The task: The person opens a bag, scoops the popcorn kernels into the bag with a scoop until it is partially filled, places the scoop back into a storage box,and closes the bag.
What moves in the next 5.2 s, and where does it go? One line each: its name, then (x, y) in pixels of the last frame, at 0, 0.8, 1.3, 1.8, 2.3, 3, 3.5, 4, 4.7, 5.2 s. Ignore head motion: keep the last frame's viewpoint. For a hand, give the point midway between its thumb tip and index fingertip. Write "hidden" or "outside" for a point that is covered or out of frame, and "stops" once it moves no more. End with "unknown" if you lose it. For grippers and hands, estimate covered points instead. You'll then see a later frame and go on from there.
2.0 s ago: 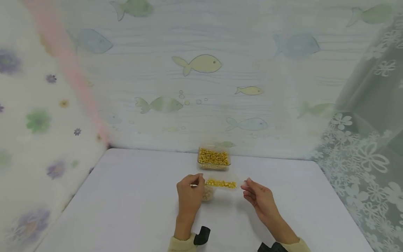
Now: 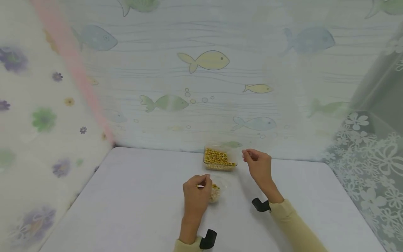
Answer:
translucent plastic scoop: (234, 154) (226, 159) (225, 158) (224, 153) (224, 152) (225, 158) (226, 164) (228, 174) (227, 181) (238, 163)
right hand: (241, 151) (237, 154) (237, 156) (239, 154) (241, 154) (243, 154) (246, 160) (245, 163) (240, 172) (253, 158)

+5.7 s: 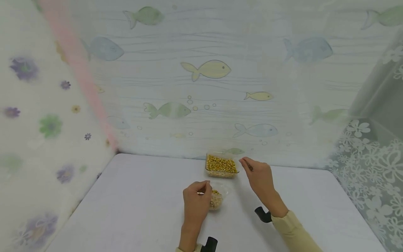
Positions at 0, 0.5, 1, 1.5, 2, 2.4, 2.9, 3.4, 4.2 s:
translucent plastic scoop: (237, 160) (228, 165) (226, 165) (227, 165) (227, 162) (223, 164) (223, 163) (226, 161) (228, 181)
right hand: (239, 162) (237, 162) (237, 165) (239, 165) (239, 164) (232, 163) (237, 165) (241, 165) (249, 181)

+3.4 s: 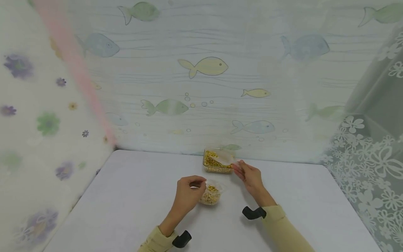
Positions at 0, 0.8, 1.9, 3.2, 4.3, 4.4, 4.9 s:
translucent plastic scoop: (224, 157) (225, 177) (226, 185) (226, 161) stops
clear zip bag of kernels: (211, 193) (210, 193) (211, 195) (212, 193) (214, 191) (217, 188) (215, 186)
left hand: (204, 182) (203, 182) (204, 183) (205, 182) (205, 181) (205, 177) (207, 173)
right hand: (238, 161) (246, 177) (248, 178) (242, 155) (225, 180) (227, 175) (226, 176)

